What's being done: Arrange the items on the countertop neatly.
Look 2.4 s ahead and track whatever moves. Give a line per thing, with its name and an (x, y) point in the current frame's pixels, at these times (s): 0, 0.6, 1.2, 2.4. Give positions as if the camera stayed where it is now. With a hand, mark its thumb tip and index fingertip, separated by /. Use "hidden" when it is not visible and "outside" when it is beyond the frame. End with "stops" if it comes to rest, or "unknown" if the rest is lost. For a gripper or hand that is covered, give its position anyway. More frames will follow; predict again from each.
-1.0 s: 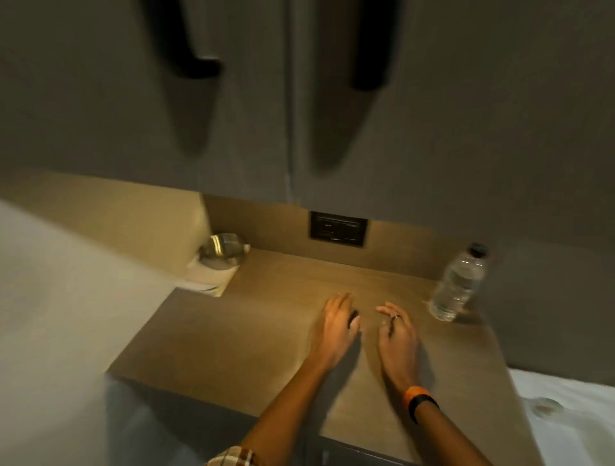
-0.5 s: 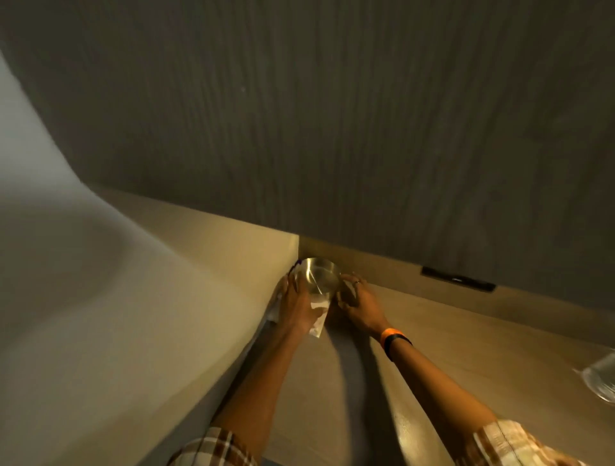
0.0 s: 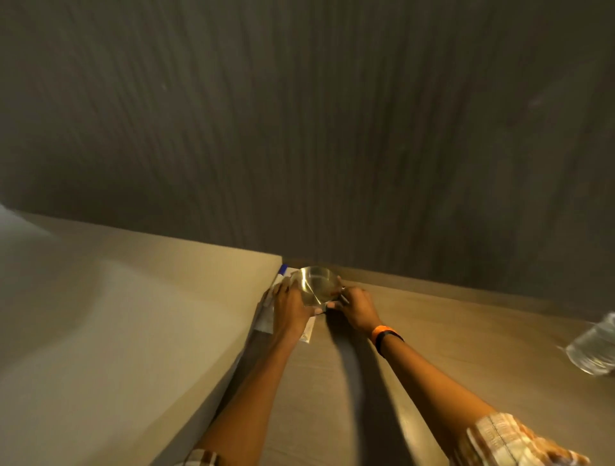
round steel ashtray: (318, 286) (497, 344) (485, 342) (465, 335)
white marker with blue cap: (276, 282) (276, 282) (276, 282) (329, 294)
left hand: (333, 313)/(307, 285) (499, 380)/(461, 325) (446, 369)/(419, 321) (335, 310)/(336, 296)
right hand: (337, 305)/(338, 299) (506, 372)/(501, 371) (486, 358)/(498, 331) (337, 318)/(334, 299)

